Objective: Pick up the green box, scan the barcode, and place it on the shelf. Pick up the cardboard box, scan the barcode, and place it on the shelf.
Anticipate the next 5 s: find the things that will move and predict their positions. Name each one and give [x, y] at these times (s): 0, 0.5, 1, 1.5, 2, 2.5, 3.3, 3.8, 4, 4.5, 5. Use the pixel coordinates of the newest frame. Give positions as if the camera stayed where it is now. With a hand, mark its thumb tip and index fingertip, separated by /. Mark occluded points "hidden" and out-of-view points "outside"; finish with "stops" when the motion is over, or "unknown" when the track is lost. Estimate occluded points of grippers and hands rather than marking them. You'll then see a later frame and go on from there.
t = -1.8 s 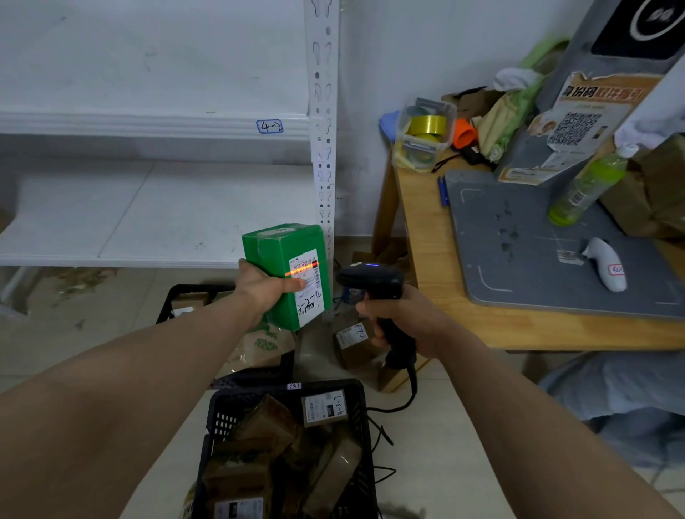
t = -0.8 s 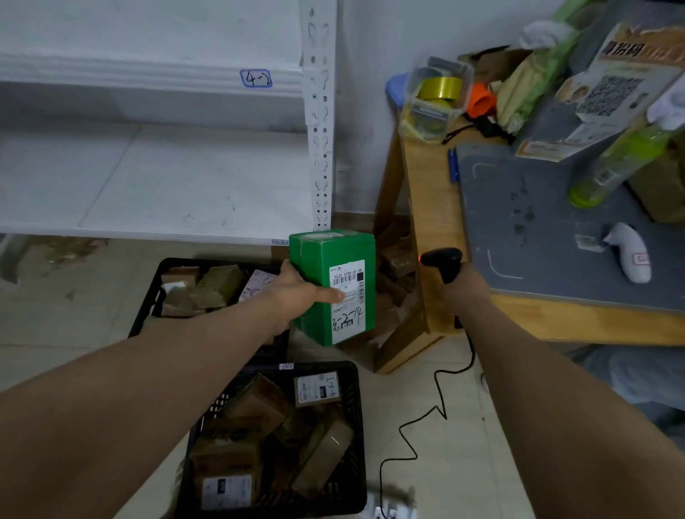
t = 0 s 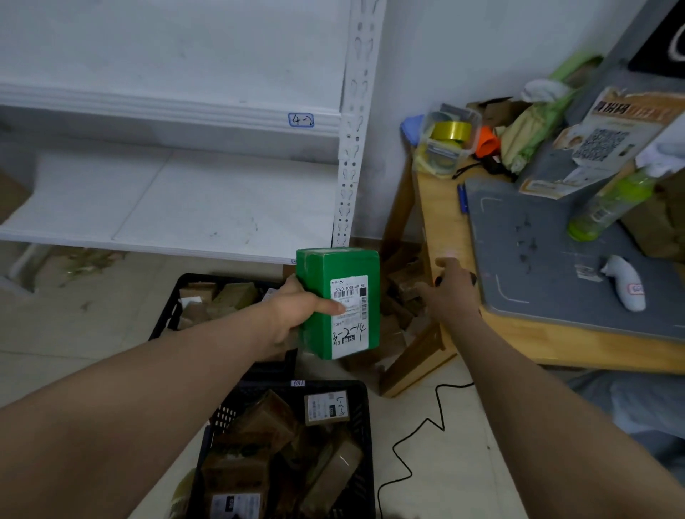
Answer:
green box: [339, 302] [147, 233] outside hidden hidden hidden hidden hidden hidden hidden hidden
left hand: [344, 314]/[325, 288] [127, 247]/[150, 230] outside unknown
right hand: [419, 285]/[439, 261] [164, 230]/[201, 208] outside unknown

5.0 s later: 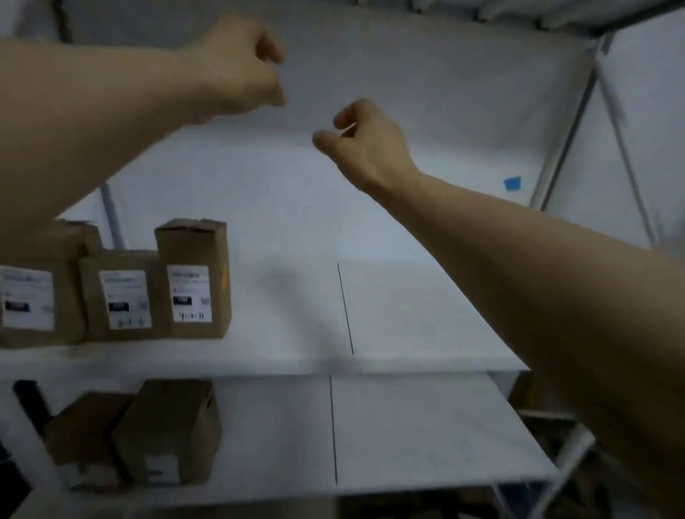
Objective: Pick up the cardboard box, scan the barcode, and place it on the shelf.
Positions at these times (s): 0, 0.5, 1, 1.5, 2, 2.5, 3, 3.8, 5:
left hand: [288, 87]/[278, 46] [435, 506]/[420, 459] outside outside outside outside outside outside outside
right hand: [316, 130]/[337, 121] outside outside outside outside outside outside outside outside

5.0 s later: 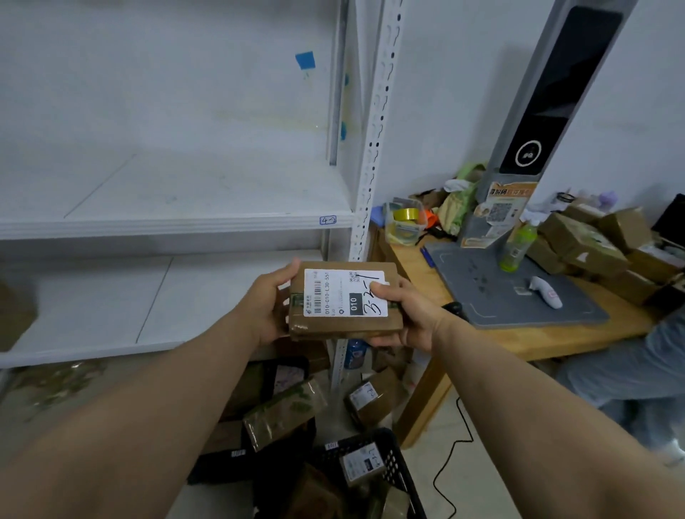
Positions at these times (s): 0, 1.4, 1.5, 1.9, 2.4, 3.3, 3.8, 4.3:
black barcode scanner: [454, 310] [459, 315] [459, 318] [457, 308] [456, 300] [463, 306] [460, 307] [462, 296]
small cardboard box marked 3-3-1: [345, 300] [394, 326] [391, 325] [374, 319] [370, 318] [391, 326] [388, 334] [351, 317]
left hand: [308, 267]/[316, 278] [416, 326]/[381, 314] [412, 326]/[382, 317] [400, 321]/[368, 313] [393, 321]/[364, 312] [410, 327]/[379, 317] [405, 335]/[371, 324] [362, 319]/[334, 309]
right hand: [368, 292]/[374, 283] [461, 327]/[460, 322] [460, 330]/[458, 329] [443, 325]/[437, 314] [436, 317]/[434, 312] [464, 321]/[459, 314] [464, 321]/[469, 307] [367, 293]/[368, 294]

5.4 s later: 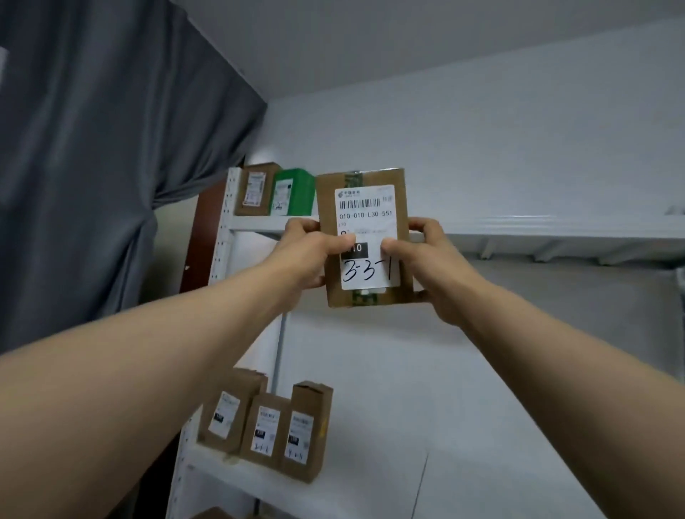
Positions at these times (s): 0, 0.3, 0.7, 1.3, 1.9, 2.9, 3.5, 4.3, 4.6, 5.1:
small cardboard box marked 3-3-1: [364, 238] [352, 194] [334, 188] [315, 196] [306, 200] [317, 211] hidden hidden hidden hidden
left hand: [351, 240]/[328, 227] [340, 213]/[344, 189] [322, 202]/[317, 180] [306, 194]/[309, 197] [297, 206]/[300, 192] [346, 252]/[345, 229] [410, 485]/[415, 445] unknown
right hand: [387, 240]/[400, 221] [372, 198]/[385, 180] [346, 203]/[361, 179] [332, 200]/[342, 180] [323, 199]/[333, 186] [358, 242]/[368, 232] outside/[469, 505] unknown

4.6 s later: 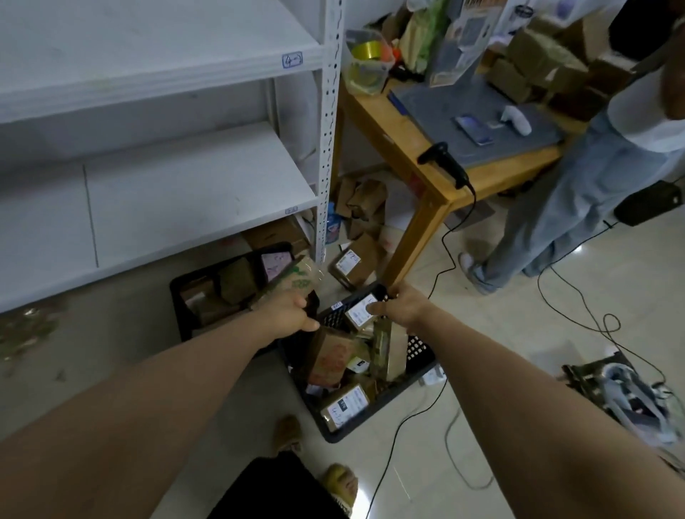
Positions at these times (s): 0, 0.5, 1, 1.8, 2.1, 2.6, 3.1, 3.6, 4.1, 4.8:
black barcode scanner: [445, 163] [445, 163] [445, 163] [445, 163] [445, 163] [445, 163] [445, 163] [445, 163] [445, 163] [428, 169]
long cardboard box with green print: [289, 284] [289, 284] [287, 291] [292, 274] [295, 240] [306, 202] [311, 178] [293, 122] [348, 179] [340, 207]
left hand: [319, 322]/[304, 304] [286, 289]/[281, 286] [230, 322]/[241, 324] [240, 252]/[258, 261] [236, 211]/[262, 226] [265, 190]/[287, 207] [285, 120]/[256, 116] [341, 125]/[286, 115] [399, 159]/[358, 169] [388, 185]/[340, 206]
right hand: [365, 308]/[384, 295] [317, 267]/[332, 264] [304, 265]/[314, 259] [319, 217]/[328, 239] [330, 170]/[336, 191] [366, 151]/[367, 135] [378, 172]/[376, 164] [372, 157]/[361, 150] [426, 160]/[430, 156] [436, 183]/[436, 181]

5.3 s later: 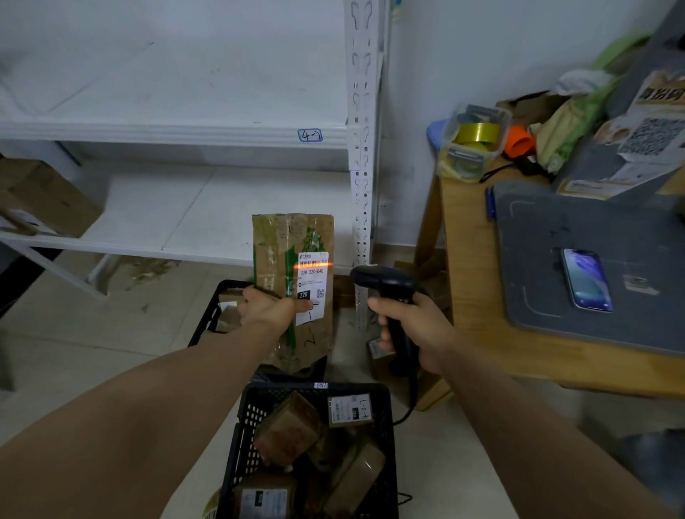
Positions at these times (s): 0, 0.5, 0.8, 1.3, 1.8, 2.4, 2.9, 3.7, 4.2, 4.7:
black barcode scanner: [393, 303] [389, 298] [420, 301] [482, 300] [484, 296] [480, 297] [480, 297] hidden hidden hidden
long cardboard box with green print: [293, 292] [289, 292] [298, 295] [336, 302] [327, 307] [215, 263] outside hidden outside outside
left hand: [313, 303]/[257, 295] [309, 304]/[255, 295] [320, 304]/[267, 300] [351, 315]/[314, 303] [337, 320]/[305, 304] [208, 280]/[212, 265] outside unknown
right hand: [368, 302]/[371, 303] [363, 300]/[364, 300] [403, 313]/[407, 298] [484, 319]/[490, 307] [487, 317]/[507, 299] [245, 265]/[273, 254] outside outside outside outside

